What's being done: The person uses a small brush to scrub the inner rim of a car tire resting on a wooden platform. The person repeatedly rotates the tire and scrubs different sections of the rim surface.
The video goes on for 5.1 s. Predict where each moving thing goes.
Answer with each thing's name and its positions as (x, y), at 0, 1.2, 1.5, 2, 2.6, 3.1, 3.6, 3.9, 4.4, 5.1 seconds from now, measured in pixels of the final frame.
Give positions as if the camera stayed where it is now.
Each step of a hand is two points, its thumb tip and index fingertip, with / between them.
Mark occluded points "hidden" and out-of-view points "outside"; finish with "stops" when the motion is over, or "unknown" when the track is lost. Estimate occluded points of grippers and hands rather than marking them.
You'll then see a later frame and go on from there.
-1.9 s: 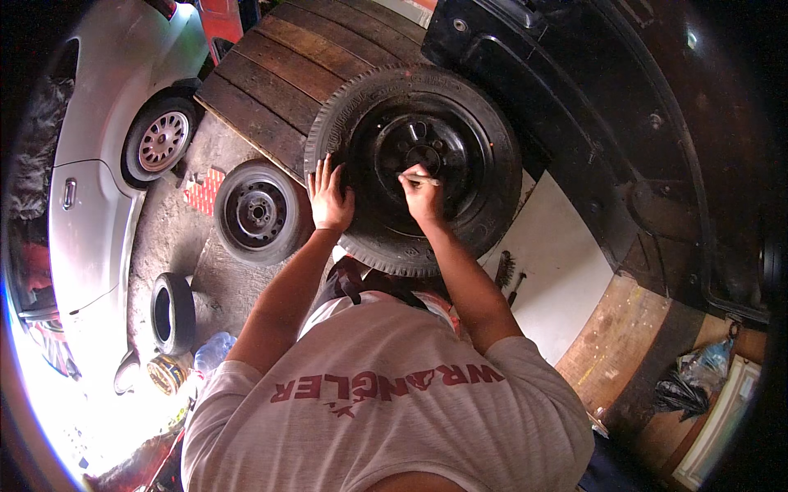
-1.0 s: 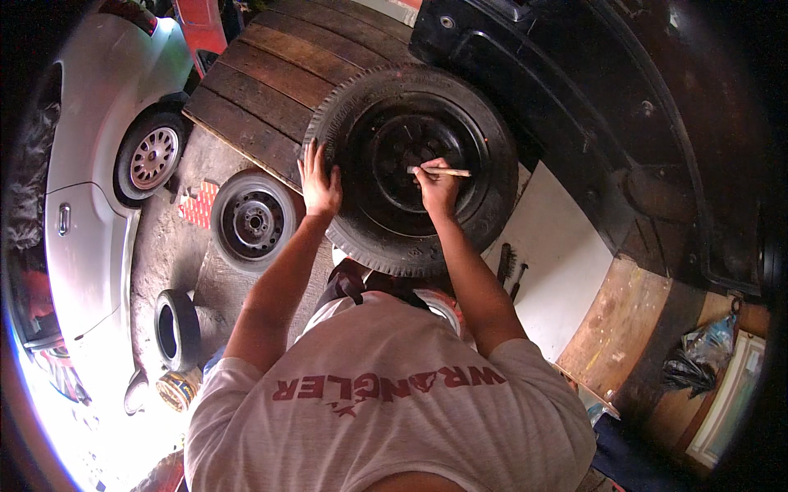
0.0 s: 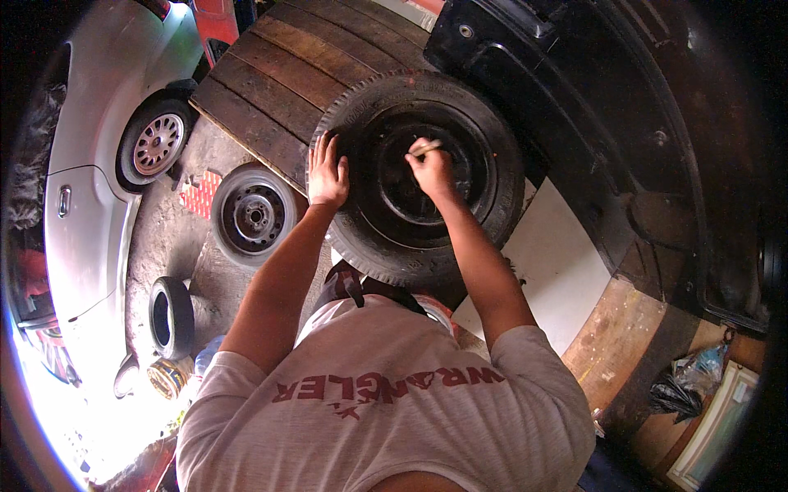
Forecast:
small wooden-handled brush: (425, 149) (444, 155) (413, 154) (423, 155) (424, 145) (435, 148) (424, 157) (436, 157) (427, 160) (443, 157)

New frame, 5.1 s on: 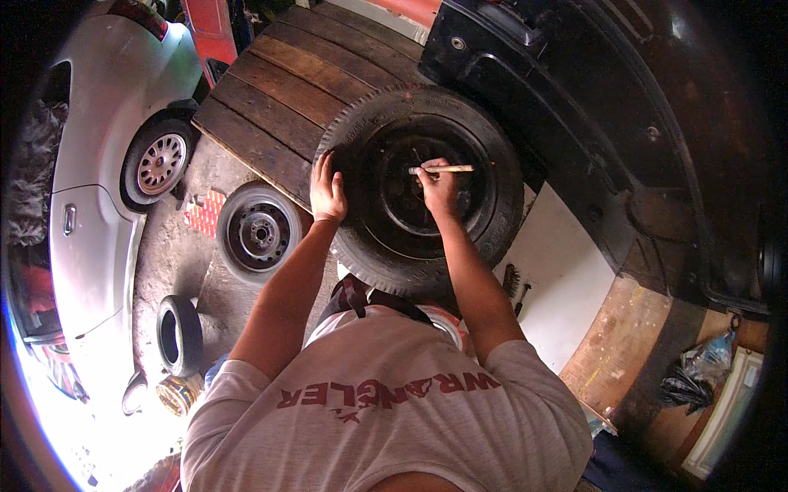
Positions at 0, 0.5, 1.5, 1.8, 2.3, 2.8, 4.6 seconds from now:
small wooden-handled brush: (442, 169) (439, 169) (444, 168) (410, 166) (426, 161) (417, 169) (424, 198)
right hand: (415, 169)/(421, 167) (415, 171)/(420, 170) (422, 164)/(425, 163) (403, 164)/(406, 164) (400, 159)/(406, 159) (393, 172)/(397, 170) (403, 189)/(405, 188)

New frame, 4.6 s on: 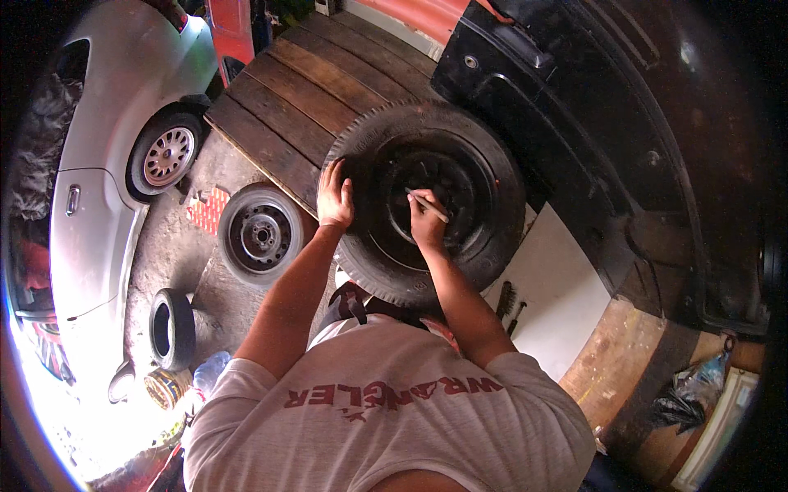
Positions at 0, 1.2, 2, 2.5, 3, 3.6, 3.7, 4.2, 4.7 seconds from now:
small wooden-handled brush: (428, 207) (430, 213) (422, 215) (424, 203) (428, 179) (419, 200) (429, 196) (435, 185) (435, 181)
right hand: (409, 197)/(411, 196) (410, 207)/(413, 202) (402, 208)/(402, 204) (404, 200)/(403, 194) (412, 182)/(415, 178) (406, 188)/(408, 185) (409, 188)/(411, 184) (412, 181)/(416, 175) (410, 179)/(414, 178)

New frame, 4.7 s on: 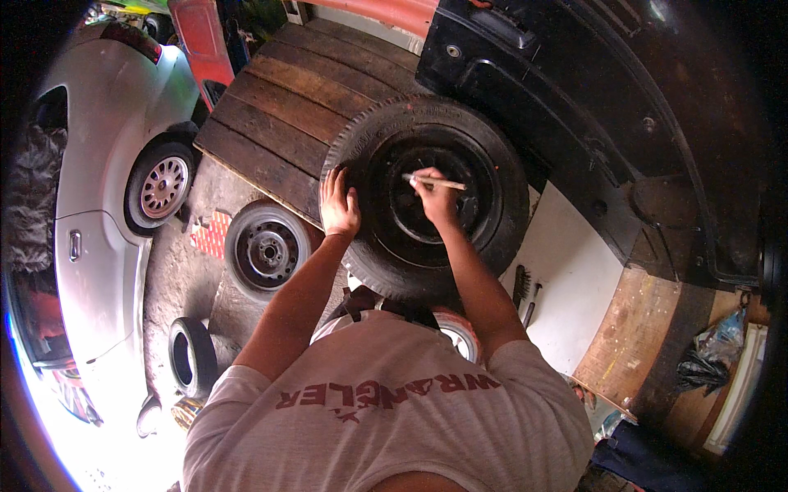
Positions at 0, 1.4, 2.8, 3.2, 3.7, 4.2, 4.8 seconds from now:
small wooden-handled brush: (436, 181) (441, 171) (429, 181) (423, 193) (456, 190) (409, 200) (410, 207)
right hand: (411, 182)/(415, 180) (423, 169)/(427, 166) (417, 177)/(420, 173) (411, 192)/(415, 187) (437, 198)/(437, 201) (406, 219)/(417, 226) (407, 224)/(420, 231)

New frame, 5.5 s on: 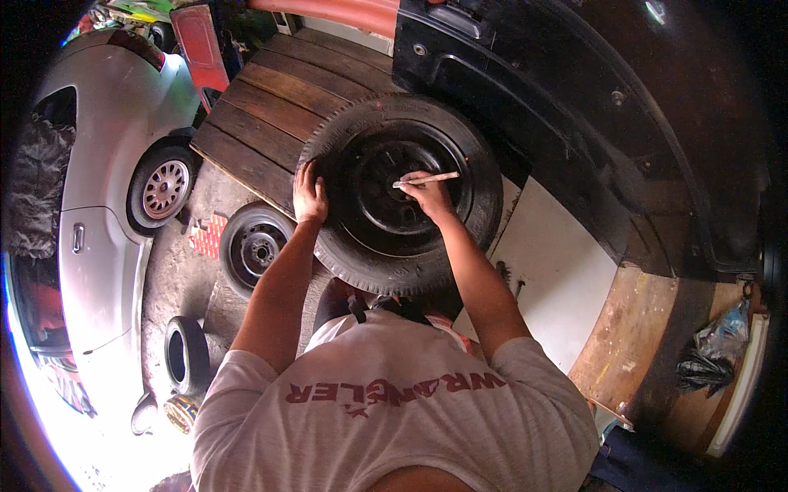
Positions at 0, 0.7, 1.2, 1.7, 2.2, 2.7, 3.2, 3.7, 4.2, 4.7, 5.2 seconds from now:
small wooden-handled brush: (427, 180) (408, 160) (412, 182) (414, 157) (407, 165) (408, 172) (402, 186) (423, 160) (406, 146) (400, 173) (402, 168)
left hand: (320, 178)/(313, 160) (335, 186)/(327, 166) (337, 168)/(334, 148) stops
right hand: (401, 186)/(401, 183) (395, 169)/(400, 161) (398, 182)/(403, 181) (402, 170)/(410, 170) (395, 176)/(405, 177) (397, 175)/(405, 175) (390, 188)/(397, 186) (403, 168)/(408, 168) (398, 163)/(407, 162) (393, 171)/(398, 170) (395, 171)/(401, 167)

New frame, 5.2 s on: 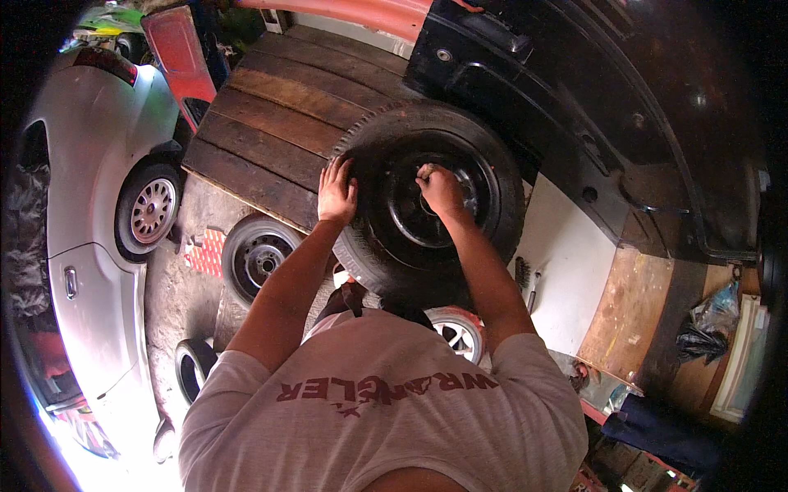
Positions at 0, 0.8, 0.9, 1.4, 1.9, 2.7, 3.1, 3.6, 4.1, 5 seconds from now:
small wooden-handled brush: (424, 176) (447, 176) (438, 180) (422, 195) (443, 179) (447, 171) (445, 163) (416, 166) (416, 176) (428, 181)
right hand: (417, 179)/(423, 174) (424, 183)/(428, 182) (423, 187)/(427, 186) (412, 194)/(417, 192) (418, 183)/(421, 183) (418, 168)/(421, 170) (418, 158)/(423, 161) (407, 172)/(414, 167) (406, 177)/(412, 176) (410, 184)/(415, 185)

